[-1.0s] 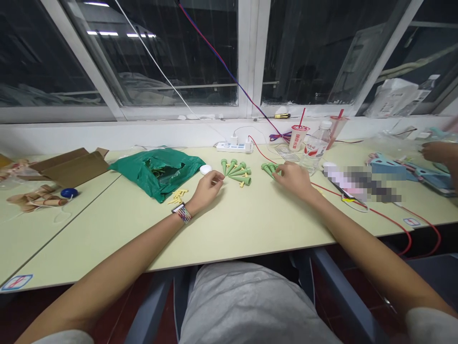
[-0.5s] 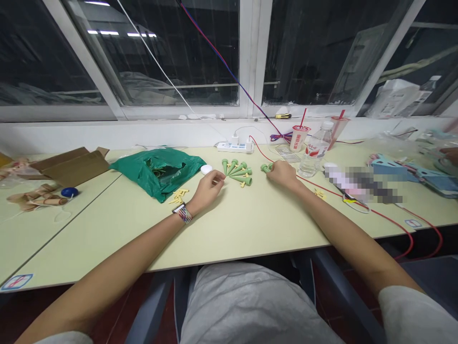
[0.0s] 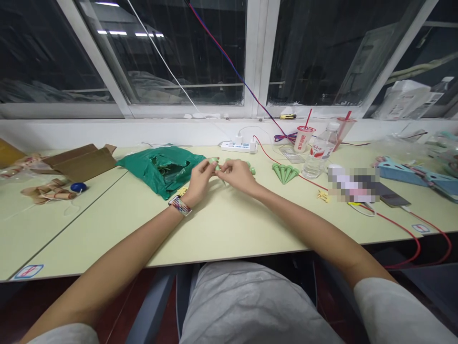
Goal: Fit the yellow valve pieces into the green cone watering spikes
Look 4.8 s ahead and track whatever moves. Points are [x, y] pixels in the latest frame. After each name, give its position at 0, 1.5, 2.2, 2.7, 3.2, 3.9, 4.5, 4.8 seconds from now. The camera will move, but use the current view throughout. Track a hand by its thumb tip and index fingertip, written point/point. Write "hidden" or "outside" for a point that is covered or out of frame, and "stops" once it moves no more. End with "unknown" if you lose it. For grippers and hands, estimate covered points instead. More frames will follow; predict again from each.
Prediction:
green cone watering spike: [214, 163] [225, 180] [234, 187] [235, 189] stops
yellow valve piece: hidden [240, 195] [239, 182] stops
left hand: [218, 162]/[219, 161] [224, 174]/[225, 162] [233, 185]/[234, 175] [235, 188]/[230, 180] [237, 190]/[229, 182] [240, 183]/[233, 176] stops
right hand: [216, 171]/[223, 176] [240, 197]/[239, 196] [239, 184]/[237, 182] [239, 185]/[239, 186] [238, 188]/[241, 187] [239, 182]/[244, 180] stops

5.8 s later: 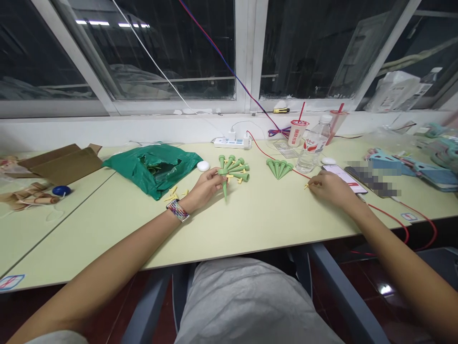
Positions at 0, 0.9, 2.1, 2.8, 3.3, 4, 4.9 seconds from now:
yellow valve piece: [307, 185] [234, 178] stops
left hand: [228, 179]/[226, 175] [231, 182]/[227, 176] [235, 184]/[230, 178] [234, 184]/[230, 178] [236, 184]/[231, 179] [236, 184]/[231, 178] [232, 180]/[235, 175]
right hand: [313, 186]/[309, 186] [241, 182]/[238, 180] [236, 176]/[239, 189] [235, 176]/[239, 186] [235, 179]/[240, 188] [234, 180]/[241, 189] [232, 185]/[236, 180]

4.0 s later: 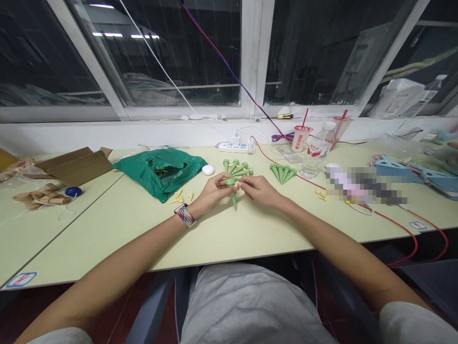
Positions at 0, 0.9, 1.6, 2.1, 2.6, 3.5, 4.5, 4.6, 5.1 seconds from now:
green cone watering spike: [275, 171] [275, 171] [275, 171] [275, 171] [275, 171] [275, 171] [272, 169] [270, 167] [207, 164]
yellow valve piece: [239, 184] [241, 182] [241, 182] [236, 197] [232, 198] [233, 190] stops
left hand: [241, 188]/[236, 182] [237, 184]/[240, 179] [237, 183]/[239, 176] [237, 190]/[237, 180] [230, 188]/[235, 187] [234, 190]/[237, 188] [231, 188]/[233, 186] [231, 187]/[233, 186] [207, 156]/[208, 155]
right hand: [239, 183]/[245, 192] [237, 189]/[241, 183] [239, 187]/[241, 182] [245, 186]/[237, 182] [245, 192]/[241, 192] [247, 185]/[243, 181] [276, 175]/[278, 175] [277, 174]/[278, 175] [207, 170]/[213, 179]

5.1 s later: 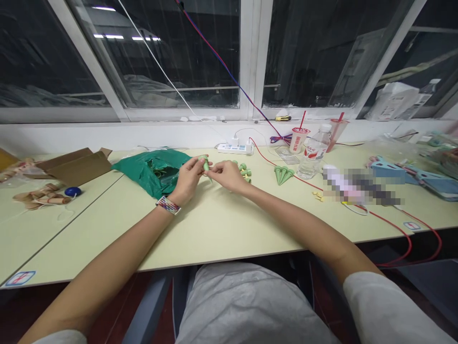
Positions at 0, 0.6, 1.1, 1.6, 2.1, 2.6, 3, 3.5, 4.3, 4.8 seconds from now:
green cone watering spike: [205, 165] [181, 161] [221, 177] [226, 182] [228, 182] [228, 185] [229, 184] [231, 184] [230, 183] [225, 183]
yellow valve piece: hidden [196, 203] [234, 176] [232, 177] [233, 176] [232, 179] [232, 178] [233, 179] [231, 178] [227, 178]
left hand: [206, 157]/[207, 156] [178, 148]/[181, 153] [216, 170]/[219, 165] [223, 178]/[227, 171] [223, 177]/[225, 171] [225, 181]/[223, 176] [226, 178]/[225, 175] [229, 181]/[227, 175] [229, 179]/[228, 172] [226, 175]/[223, 168]
right hand: [206, 171]/[212, 180] [199, 200]/[200, 204] [233, 181]/[237, 179] [233, 182]/[235, 181] [233, 177]/[234, 178] [232, 181]/[233, 182] [232, 179]/[233, 180] [231, 177]/[236, 179] [229, 177]/[234, 177] [304, 183]/[301, 183]

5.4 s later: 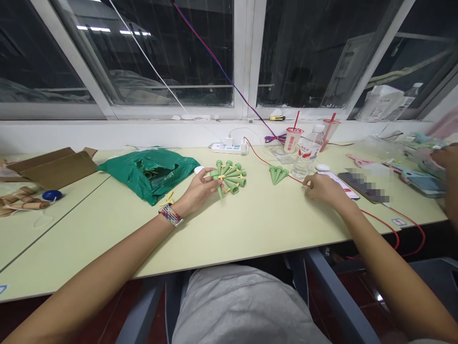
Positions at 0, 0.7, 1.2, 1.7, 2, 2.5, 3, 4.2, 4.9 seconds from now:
yellow valve piece: [220, 180] [222, 182] [222, 185] [226, 185] stops
yellow valve piece: [306, 187] [263, 182] [229, 180] [230, 184] [230, 184] [230, 186] [233, 187] [241, 188] [235, 185]
left hand: [223, 181]/[217, 171] [225, 184]/[221, 174] [226, 185]/[222, 175] [229, 188]/[224, 177] stops
right hand: [312, 192]/[304, 186] [265, 186]/[264, 182] [236, 184]/[236, 184] [233, 177]/[235, 191] [232, 184]/[234, 189] [228, 190]/[233, 187] [233, 180]/[235, 188] [241, 191]/[244, 190] [239, 187]/[240, 188]

